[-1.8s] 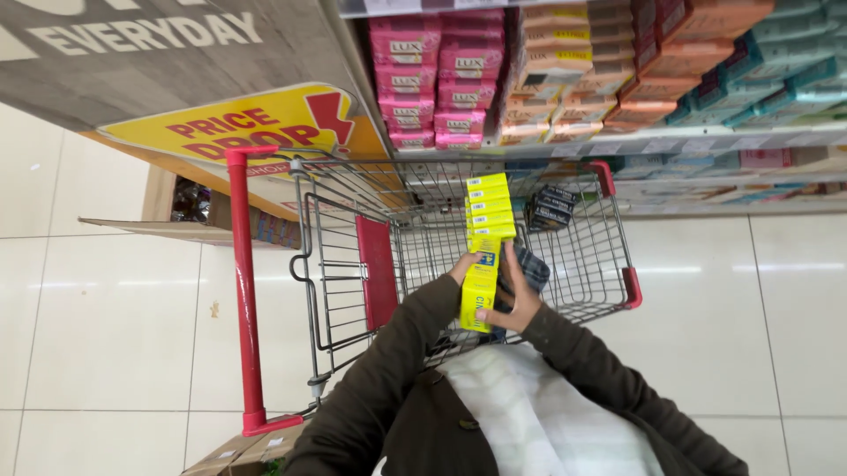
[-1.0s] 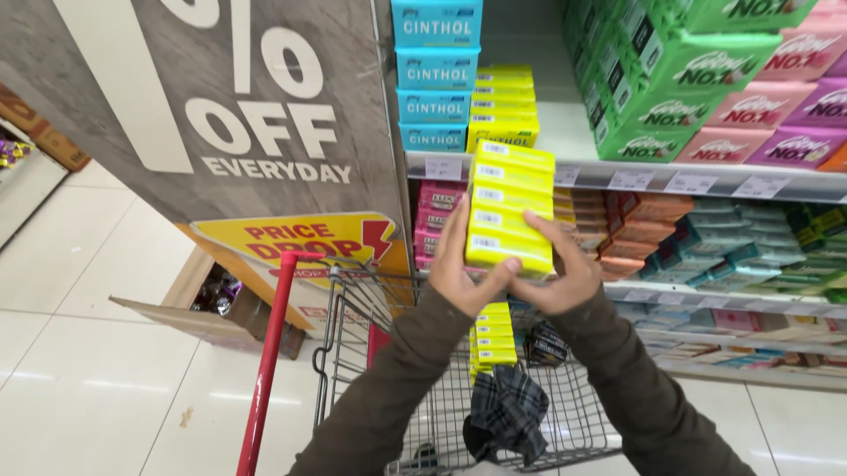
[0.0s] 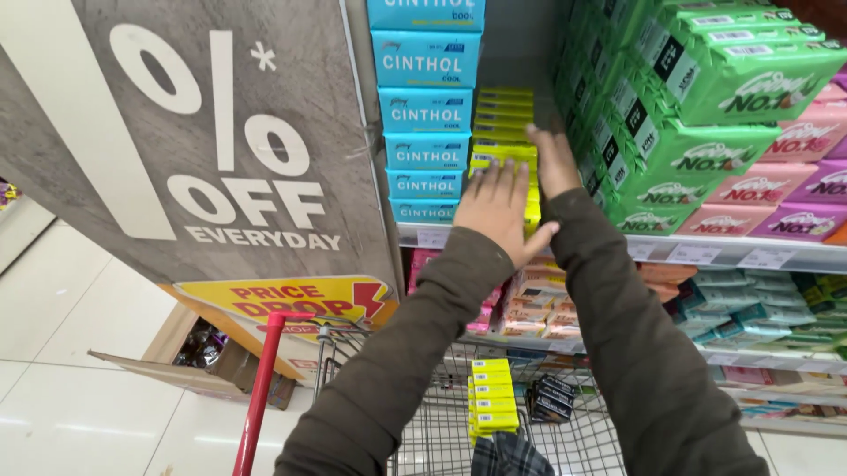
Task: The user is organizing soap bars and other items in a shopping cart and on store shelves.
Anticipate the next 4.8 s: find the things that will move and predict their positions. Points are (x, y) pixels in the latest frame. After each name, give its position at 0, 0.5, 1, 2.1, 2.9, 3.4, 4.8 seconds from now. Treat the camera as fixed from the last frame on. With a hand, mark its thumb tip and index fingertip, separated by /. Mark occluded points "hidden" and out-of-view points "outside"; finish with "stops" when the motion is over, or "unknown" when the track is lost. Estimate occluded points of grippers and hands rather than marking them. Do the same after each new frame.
yellow Cinthol soap multipack: (504, 182) (500, 181) (501, 177) (507, 166) (507, 165) (519, 181) hidden
left hand: (553, 224)/(519, 162) (534, 214)/(516, 168) (546, 203)/(517, 157) (548, 188)/(528, 159) (549, 187)/(527, 159) (526, 299)/(516, 258) (455, 452)/(467, 463)
right hand: (538, 127)/(536, 110) (513, 137)/(498, 139) (509, 135)/(503, 111) (521, 129)/(524, 94) (521, 120)/(515, 113) (542, 233)/(555, 198) (541, 452)/(545, 453)

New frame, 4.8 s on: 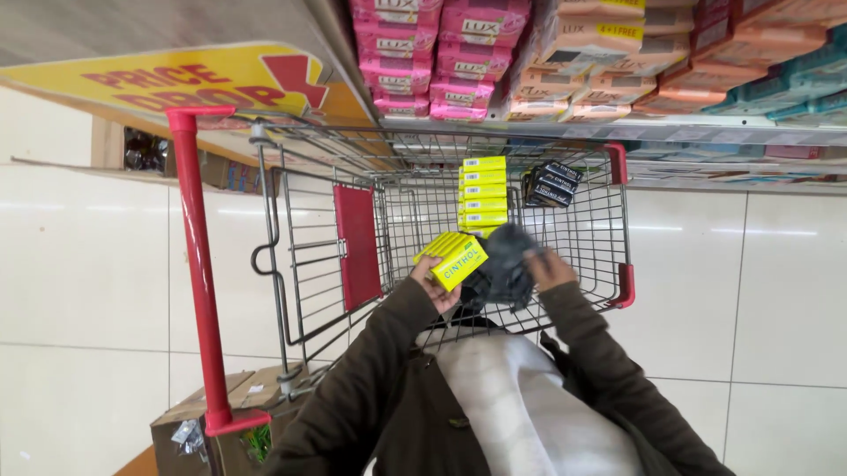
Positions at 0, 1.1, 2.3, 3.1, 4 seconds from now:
yellow Cinthol soap multipack: (451, 258) (471, 260) (439, 308) (445, 325) (433, 275)
dark plaid cloth: (504, 268) (507, 286) (435, 302) (470, 285) (486, 323)
left hand: (440, 260)/(452, 266) (457, 287)/(484, 266) (402, 267)/(447, 242) (446, 333)/(466, 259) (393, 251)/(439, 235)
right hand: (529, 256)/(533, 255) (522, 260)/(517, 236) (462, 284)/(455, 257) (477, 269)/(471, 247) (484, 310)/(477, 291)

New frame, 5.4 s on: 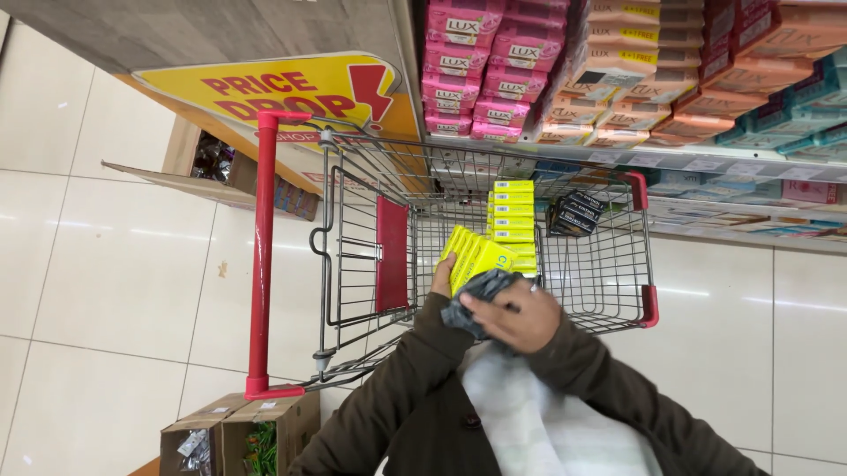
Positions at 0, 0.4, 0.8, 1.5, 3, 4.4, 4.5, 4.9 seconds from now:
yellow Cinthol soap multipack: (476, 259) (492, 252) (486, 288) (489, 262) outside outside outside outside
dark plaid cloth: (479, 299) (503, 306) (508, 255) (523, 255) hidden hidden hidden (555, 257)
left hand: (452, 252)/(486, 247) (461, 256)/(501, 252) (465, 273)/(499, 276) (457, 244)/(504, 240) (576, 59)/outside outside outside outside
right hand: (491, 310)/(475, 289) (516, 305)/(526, 268) (517, 266)/(508, 244) (517, 224)/(515, 209) (573, 63)/outside outside outside outside

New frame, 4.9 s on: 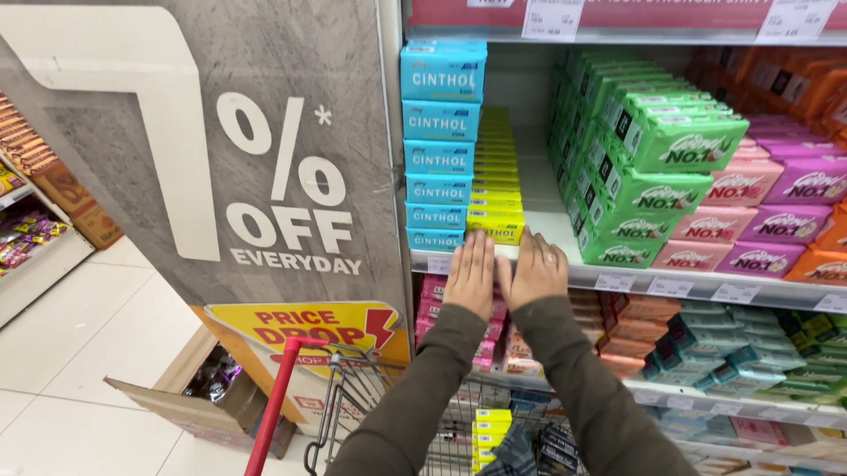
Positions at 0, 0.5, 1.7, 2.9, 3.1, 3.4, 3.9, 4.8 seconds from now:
yellow Cinthol soap multipack: hidden hidden (496, 470) outside outside outside outside outside
dark plaid cloth: (511, 455) outside outside (505, 447) (490, 469) (493, 468) outside (477, 468)
left hand: (485, 271)/(484, 236) (481, 471)/(482, 445) outside (454, 466)/(484, 465) (446, 468)/(478, 462) outside/(474, 474) (456, 460)/(471, 436) (433, 459)/(471, 463)
right hand: (501, 259)/(528, 227) (525, 455)/(538, 428) outside (518, 448)/(511, 449) outside/(494, 451) outside/(487, 464) outside outside/(460, 473)

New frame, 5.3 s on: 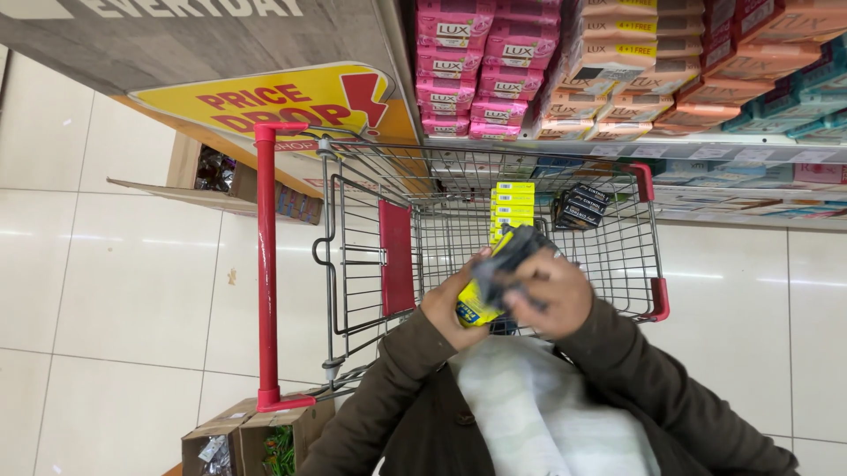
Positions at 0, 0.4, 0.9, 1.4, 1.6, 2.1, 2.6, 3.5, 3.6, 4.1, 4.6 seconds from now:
yellow Cinthol soap multipack: (487, 282) (484, 298) (491, 305) (484, 287) (476, 276) (487, 258) (496, 265) (621, 88) outside outside outside
dark plaid cloth: (510, 264) (524, 255) (515, 236) (513, 247) (514, 266) (513, 268) (539, 246) (579, 225) stops
left hand: (486, 326)/(480, 254) (479, 332)/(481, 266) (467, 266)/(501, 269) (456, 252)/(490, 247) (444, 248)/(479, 236) (462, 245)/(490, 230) (464, 251)/(494, 242) (604, 171)/(572, 58) (698, 136)/outside outside outside
right hand: (513, 288)/(514, 283) (528, 270)/(532, 274) (518, 264)/(515, 251) (516, 259)/(522, 268) (520, 273)/(526, 283) (515, 288)/(514, 266) (541, 258)/(550, 232) (587, 185)/(632, 117) (631, 115)/outside outside outside

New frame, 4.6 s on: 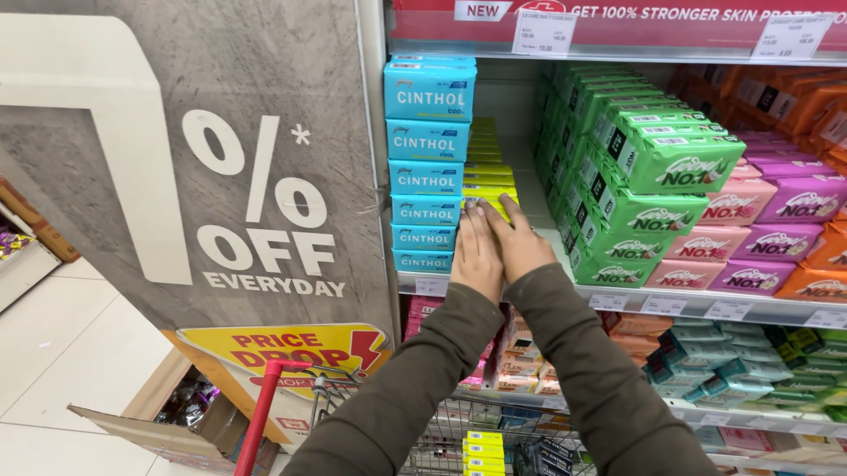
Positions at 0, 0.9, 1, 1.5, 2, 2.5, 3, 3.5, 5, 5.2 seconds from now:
dark plaid cloth: (528, 459) (528, 459) (528, 459) (528, 459) outside (515, 446) outside outside outside outside
left hand: (484, 247)/(478, 209) outside/(489, 465) outside outside outside outside outside outside outside outside
right hand: (497, 241)/(485, 204) outside/(492, 457) outside outside outside outside outside outside outside outside

